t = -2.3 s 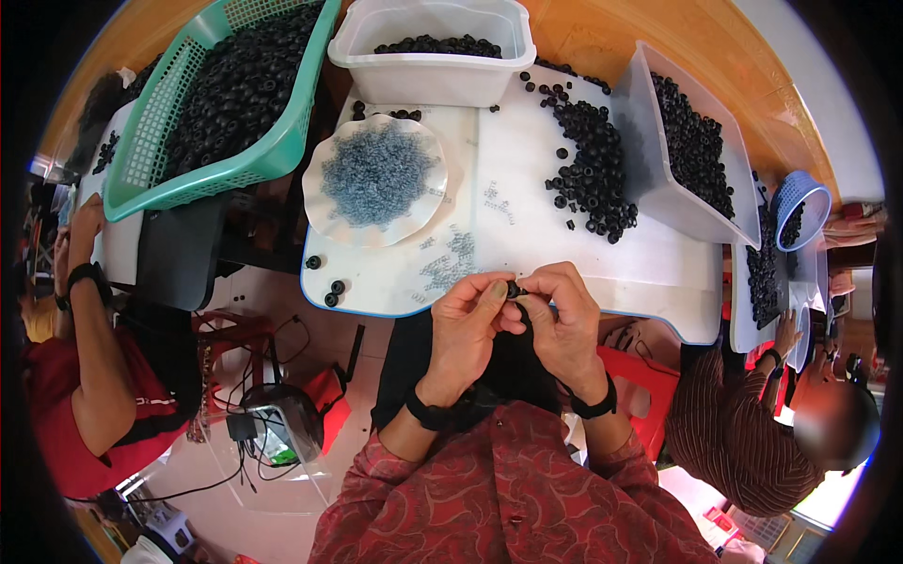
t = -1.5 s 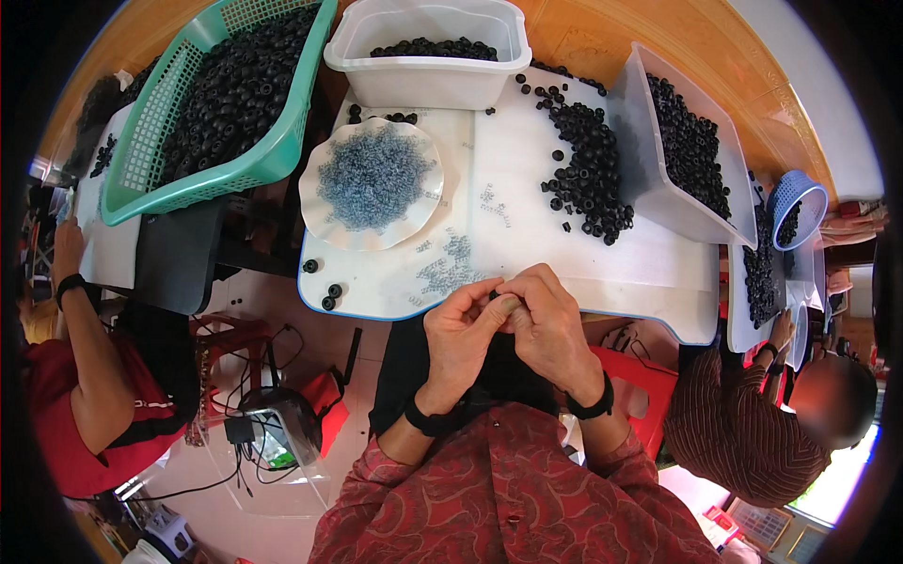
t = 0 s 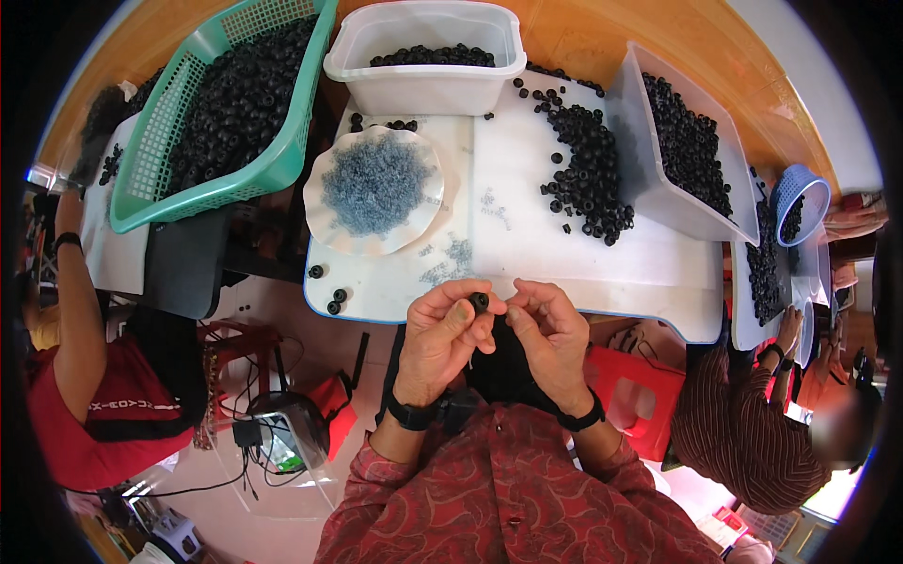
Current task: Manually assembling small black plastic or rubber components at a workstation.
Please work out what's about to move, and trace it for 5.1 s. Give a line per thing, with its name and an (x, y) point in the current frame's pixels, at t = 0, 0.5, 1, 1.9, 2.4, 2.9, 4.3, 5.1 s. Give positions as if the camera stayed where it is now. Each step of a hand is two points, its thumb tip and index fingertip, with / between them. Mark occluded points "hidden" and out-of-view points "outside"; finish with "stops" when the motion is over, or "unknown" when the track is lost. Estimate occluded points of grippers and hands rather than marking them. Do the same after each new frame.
black round plastic assembly: (478, 302) (476, 237) hidden hidden hidden hidden hidden hidden
black round plastic shell: (556, 207) (556, 207) (556, 207) (556, 207) (554, 207) hidden (522, 294) (525, 294)
left hand: (462, 300)/(486, 283) (466, 218)/(488, 224) (437, 33)/(452, 46) (509, 243)/(511, 239) (551, 225)/(549, 201) (544, 227)/(533, 217) (510, 292)/(522, 279) (510, 292)/(523, 279)
right hand: (514, 309)/(518, 285) (527, 299)/(533, 279) (533, 294)/(539, 277) (523, 252)/(528, 248) (560, 277)/(564, 270) (561, 277)/(566, 271) (531, 298)/(539, 294) (533, 295)/(538, 291)

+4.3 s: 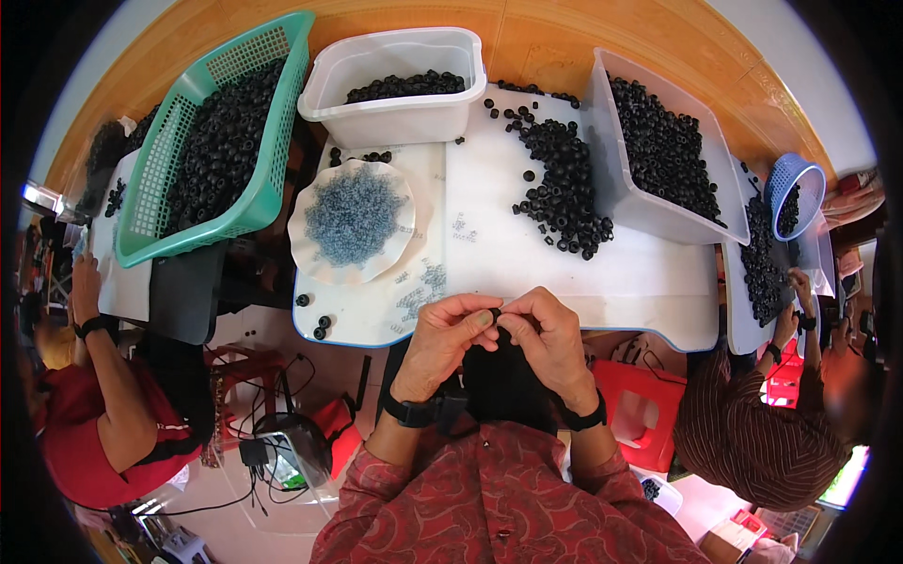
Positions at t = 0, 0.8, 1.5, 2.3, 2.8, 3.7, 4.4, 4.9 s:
black round plastic shell: (494, 314) (496, 314) (491, 316) (478, 313) (481, 313) (486, 312) (481, 308) (477, 304)
small black plastic insert: (549, 241) (549, 241) (549, 241) (508, 257) (494, 295) (490, 303) stops
left hand: (484, 313)/(497, 299) (484, 312)/(498, 299) (480, 315)/(494, 301) (466, 313)/(479, 296) (468, 307)/(480, 293) (480, 310)/(490, 297) (471, 305)/(483, 291) (462, 303)/(480, 285)
right hand: (506, 317)/(514, 314) (507, 314)/(511, 310) (551, 259)/(545, 241) (517, 260)/(520, 253) (504, 299)/(500, 287) (499, 309)/(494, 290) stops

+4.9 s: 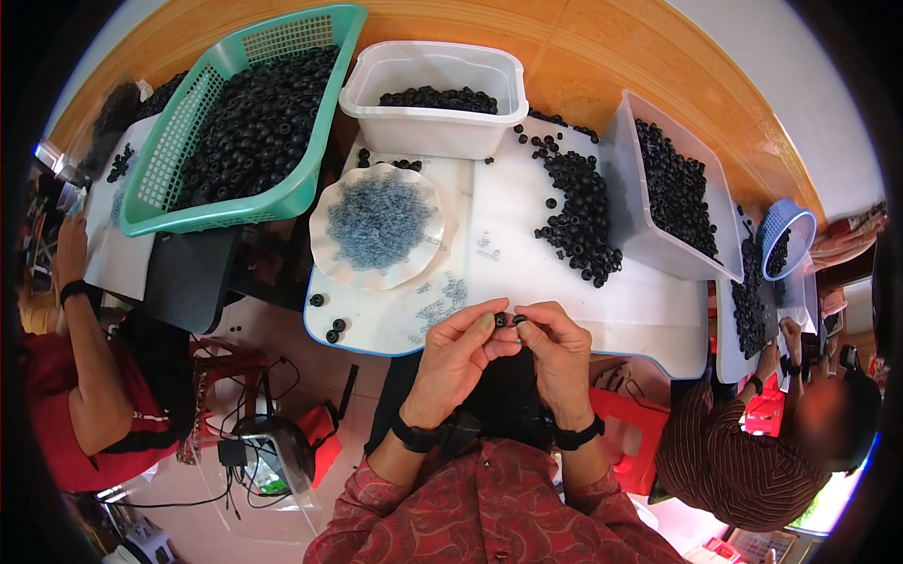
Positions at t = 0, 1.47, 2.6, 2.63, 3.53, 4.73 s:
black round plastic shell: (501, 320) (501, 322) (505, 341) (504, 339) (502, 341) hidden
small black plastic insert: (518, 320) (513, 325) (515, 340) (515, 339) (509, 342) hidden
left hand: (485, 318)/(503, 302) (487, 324)/(500, 306) (489, 340)/(500, 324) (489, 341)/(500, 324) (493, 340)/(501, 325) (496, 343)/(504, 330)
right hand: (520, 327)/(518, 311) (514, 331)/(513, 319) (520, 345)/(519, 332) (520, 345)/(518, 332) (517, 346)/(516, 335) (508, 351)/(508, 342)

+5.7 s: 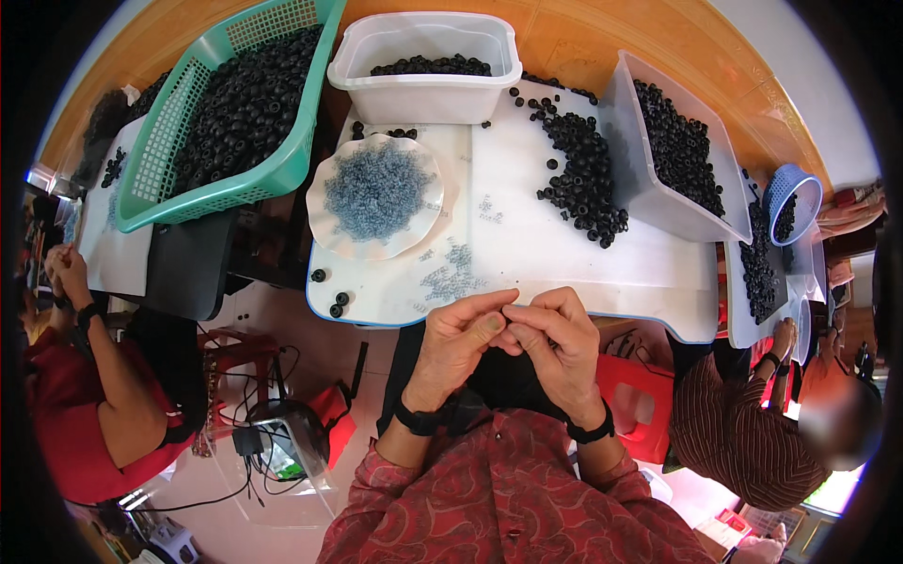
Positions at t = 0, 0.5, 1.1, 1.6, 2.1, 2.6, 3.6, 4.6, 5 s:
left hand: (497, 316)/(512, 293) (509, 320)/(518, 299) (514, 324)/(519, 293) (514, 327)/(515, 306) (509, 323)/(517, 300) (506, 311)/(512, 295) (506, 307)/(513, 296) (504, 307)/(514, 295) (495, 309)/(508, 299)
right hand: (518, 325)/(514, 311) (519, 324)/(519, 312) (528, 323)/(526, 310) (531, 330)/(527, 317) (530, 328)/(531, 312) (529, 320)/(532, 306) (522, 315)/(524, 303) (519, 308)/(517, 290) (481, 313)/(485, 291)

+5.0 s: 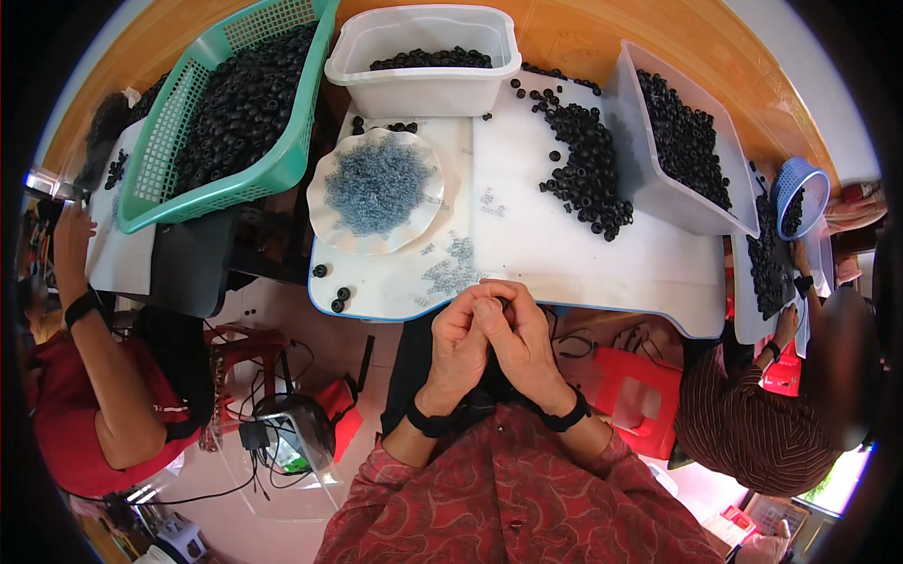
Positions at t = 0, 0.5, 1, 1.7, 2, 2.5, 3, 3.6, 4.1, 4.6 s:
black round plastic shell: hidden hidden hidden (498, 311) (502, 311) (505, 309) (511, 316) stops
left hand: (495, 303)/(509, 293) (491, 305)/(507, 299) (481, 300)/(498, 291) (497, 316)/(493, 275) (493, 309)/(498, 274) (501, 310)/(501, 276) (507, 317)/(506, 278) (521, 361)/(521, 287) (523, 359)/(525, 295) (524, 350)/(522, 291)
right hand: (480, 308)/(486, 285) (482, 305)/(487, 285) (492, 299)/(483, 275) (505, 314)/(487, 297) (505, 316)/(495, 296) (506, 318)/(499, 294) (508, 330)/(502, 303) (509, 340)/(513, 305) stops

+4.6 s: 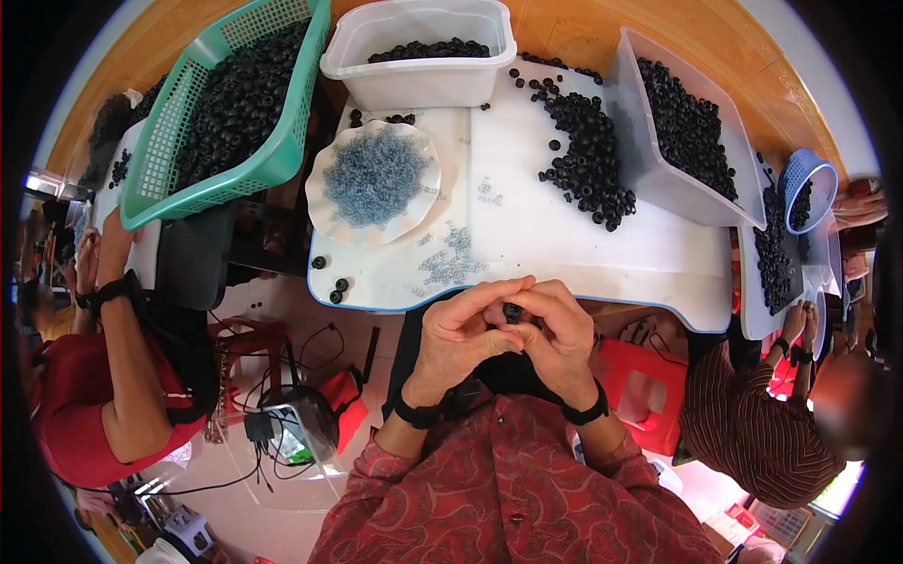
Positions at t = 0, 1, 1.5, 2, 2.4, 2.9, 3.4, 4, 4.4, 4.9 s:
left hand: (521, 341)/(518, 281) (511, 318)/(510, 316) (500, 312)/(503, 308) (494, 309)/(507, 304) (496, 308)/(508, 304) (500, 316)/(505, 303) (501, 313)/(505, 302) (498, 305)/(507, 302) (516, 340)/(517, 282) (520, 347)/(525, 291)
right hand: (506, 325)/(515, 294) (514, 320)/(518, 290) (524, 315)/(514, 291) (526, 309)/(517, 289) (525, 308)/(519, 288) (527, 312)/(519, 292) (514, 323)/(513, 286) (509, 319)/(517, 286) (509, 327)/(520, 297) (513, 329)/(523, 306)

